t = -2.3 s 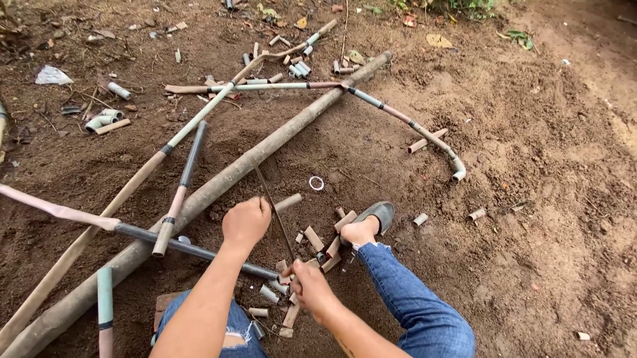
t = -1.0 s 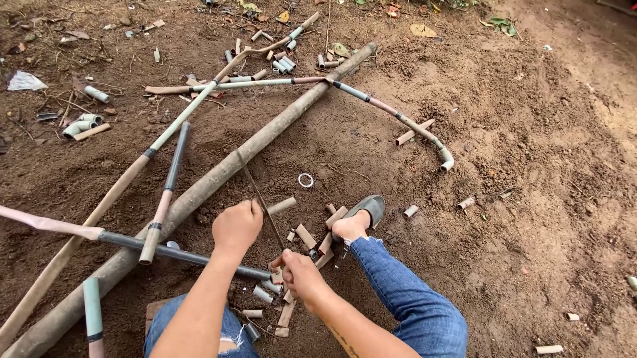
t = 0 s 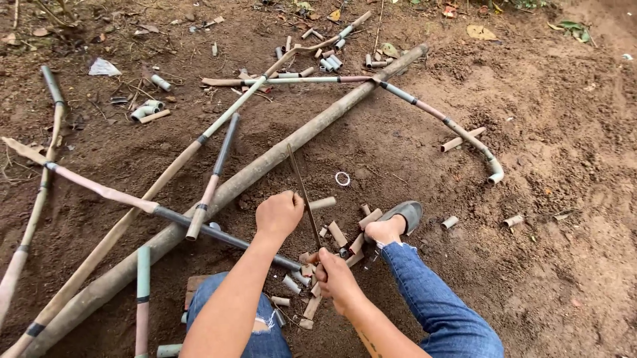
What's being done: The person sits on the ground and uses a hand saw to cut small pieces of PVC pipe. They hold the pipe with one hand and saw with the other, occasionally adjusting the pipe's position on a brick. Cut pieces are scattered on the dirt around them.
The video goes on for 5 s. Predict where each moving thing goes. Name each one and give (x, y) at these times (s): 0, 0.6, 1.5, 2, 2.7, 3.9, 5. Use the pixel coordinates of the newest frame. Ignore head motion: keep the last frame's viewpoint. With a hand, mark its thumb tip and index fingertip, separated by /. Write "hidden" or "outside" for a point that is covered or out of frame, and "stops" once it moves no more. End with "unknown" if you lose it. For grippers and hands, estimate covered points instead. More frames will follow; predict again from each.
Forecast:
thin hand saw with black handle: (307, 202) (302, 212) (304, 203) (309, 202) (303, 207) (311, 205) (286, 210)
short gray-beige PVC pipe: (311, 206) (300, 194) (307, 198) (310, 195) (290, 178) (307, 195) (276, 192)
left hand: (295, 196)/(288, 208) (283, 189)/(279, 204) (289, 190)/(285, 205) (291, 188)/(291, 203) (269, 175)/(273, 191) (289, 197)/(291, 215) (265, 189)/(263, 212)
right hand: (322, 250)/(307, 262) (318, 260)/(315, 241) (325, 250)/(321, 235) (328, 246)/(324, 229) (334, 257)/(325, 245) (333, 241)/(328, 230) (312, 242)/(301, 236)

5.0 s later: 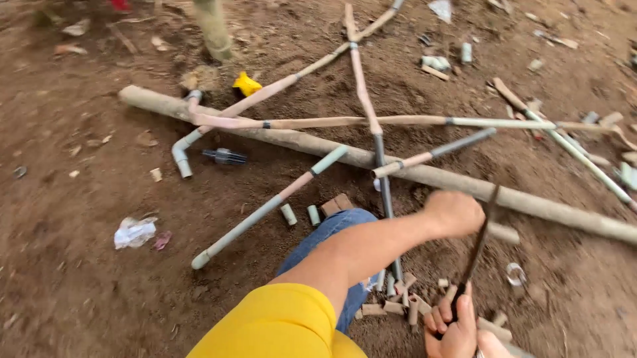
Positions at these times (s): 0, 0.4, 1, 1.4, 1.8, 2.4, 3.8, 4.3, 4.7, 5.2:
thin hand saw with black handle: (477, 249) (494, 259) (498, 275) (505, 269) (484, 261) (484, 269) (507, 289) (541, 302) (540, 292) (533, 285)
short gray-beige PVC pipe: (492, 230) (511, 240) (501, 263) (506, 260) (492, 232) (497, 230) (496, 283) (512, 286) (516, 279) (520, 280)
left hand: (485, 218)/(460, 229) (495, 221)/(482, 230) (490, 246)/(473, 250) (494, 243)/(474, 247) (484, 213)/(463, 220) (487, 213)/(465, 222) (471, 268)/(478, 268) (487, 280)/(483, 275) (505, 275)/(483, 273) (506, 275)/(484, 273)
right hand: (468, 295)/(461, 279) (479, 314)/(476, 293) (486, 322)/(485, 301) (488, 319)/(487, 299) (464, 317)/(465, 298) (468, 335)/(467, 312) (468, 341)/(493, 325) (487, 350)/(523, 340) (484, 347)/(520, 334) (483, 343)/(517, 322)

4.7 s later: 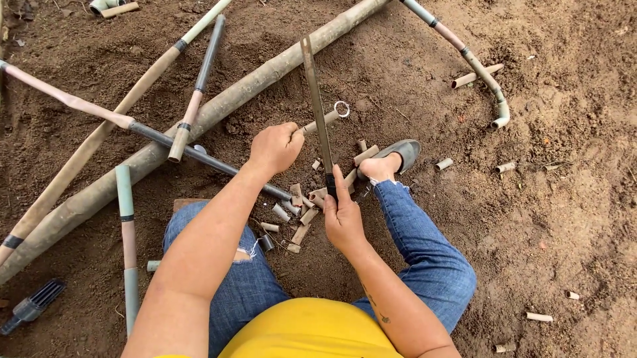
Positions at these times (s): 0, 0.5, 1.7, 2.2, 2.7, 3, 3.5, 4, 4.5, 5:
thin hand saw with black handle: (320, 124) (311, 126) (306, 129) (300, 132) (297, 139) (299, 146) (298, 150) (297, 157) (297, 159) (271, 166)
short gray-beige PVC pipe: (311, 127) (313, 126) (310, 128) (294, 116) (286, 112) (284, 112) (275, 116) (283, 130) (269, 125) (249, 134)
left hand: (300, 133)/(293, 144) (301, 132)/(294, 144) (298, 138)/(288, 136) (285, 127)/(276, 128) (277, 126)/(272, 125) (276, 126)/(269, 131) (271, 130)/(257, 142) (277, 140)/(258, 155) (266, 135)/(250, 153) (239, 149)/(234, 141)
right hand: (329, 197)/(336, 165) (324, 196)/(326, 161) (330, 201)/(328, 171) (330, 208)/(325, 175) (329, 211)/(324, 180) (332, 216)/(327, 186) (330, 222)/(323, 191) (322, 219)/(314, 186) (326, 224)/(318, 192) (305, 230)/(297, 196)

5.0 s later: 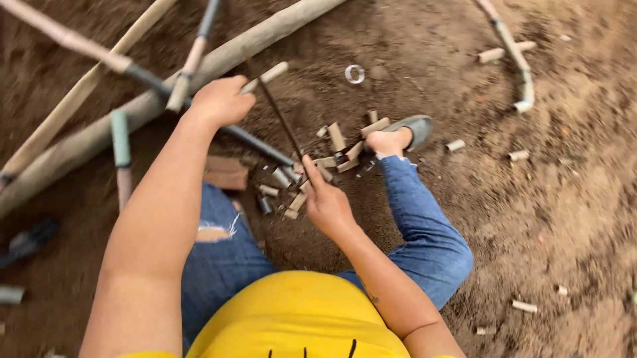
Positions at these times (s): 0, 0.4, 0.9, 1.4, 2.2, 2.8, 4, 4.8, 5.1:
thin hand saw with black handle: (281, 118) (258, 143) (272, 134) (257, 144) (193, 178) (211, 173) (216, 177) (214, 174) (206, 166)
short gray-beige PVC pipe: (259, 82) (238, 116) (259, 112) (238, 119) (188, 162) (208, 160) (224, 165) stops
left hand: (247, 96)/(242, 87) (225, 129)/(220, 123) (244, 125)/(244, 116) (229, 132)/(224, 130) (182, 178)/(178, 171) (201, 174)/(200, 169) (215, 175)/(213, 178) stops
right hand: (310, 190)/(305, 155) (298, 204)/(289, 175) (313, 195)/(305, 164) (295, 202)/(287, 171) (252, 224)/(234, 197) (254, 208)/(242, 187) (259, 215)/(242, 193) (259, 214)/(241, 190) (252, 202)/(234, 179)

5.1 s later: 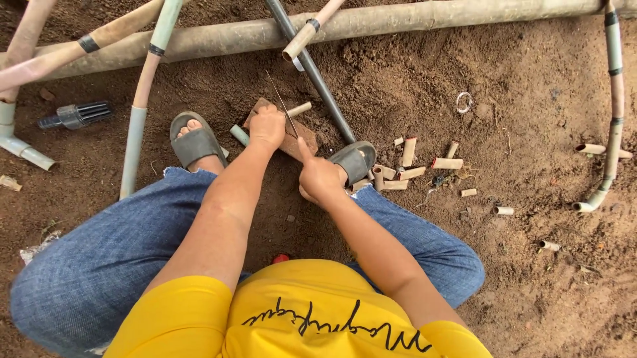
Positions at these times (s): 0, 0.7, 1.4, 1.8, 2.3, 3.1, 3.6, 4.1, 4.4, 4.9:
thin hand saw with black handle: (286, 111) (285, 109) (291, 113) (289, 107) (290, 103) (288, 103) (294, 109) (318, 86) (345, 63) outside
short gray-beige PVC pipe: (292, 112) (293, 112) (296, 113) (293, 107) (294, 102) (293, 99) (295, 104) (313, 85) (337, 58) outside
left hand: (283, 117)/(274, 118) (285, 117)/(275, 119) (289, 117)/(279, 119) (283, 113)/(277, 115) (279, 111)/(278, 111) (278, 108)/(276, 108) (280, 112)/(280, 115) (304, 94)/(291, 95) (325, 70)/(309, 63) (360, 5)/(348, 9)
right hand: (312, 168)/(306, 137) (310, 163)/(305, 132) (312, 172)/(306, 141) (310, 168)/(305, 135) (310, 163)/(306, 130) (312, 157)/(303, 123) (320, 173)/(310, 133) (328, 155)/(326, 119) (352, 139)/(355, 101) (368, 134)/(386, 80)

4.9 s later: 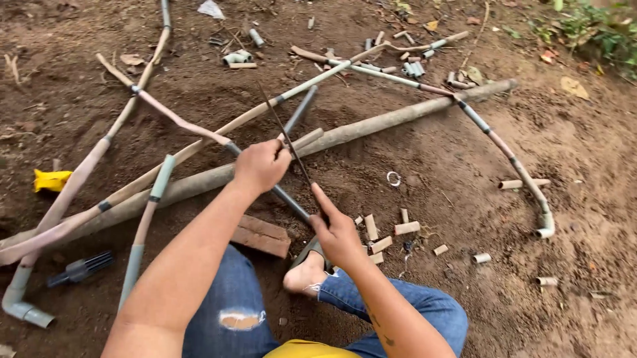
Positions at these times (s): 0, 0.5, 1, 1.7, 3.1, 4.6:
thin hand saw with black handle: (292, 147) (293, 168) (279, 177) (269, 178) (296, 162) (279, 177)
short gray-beige PVC pipe: (298, 144) (292, 146) (273, 154) (268, 161) (306, 190) (274, 158)
left hand: (285, 154)/(282, 158) (282, 159)/(275, 152) (255, 174)/(256, 167) (256, 170)/(245, 169) (291, 174)/(282, 186) (265, 173)/(256, 174)
right hand: (314, 220)/(313, 185) (322, 227)/(316, 205) (315, 249)/(308, 226) (309, 248)/(300, 228) (314, 217)/(311, 196) (310, 245)/(302, 226)

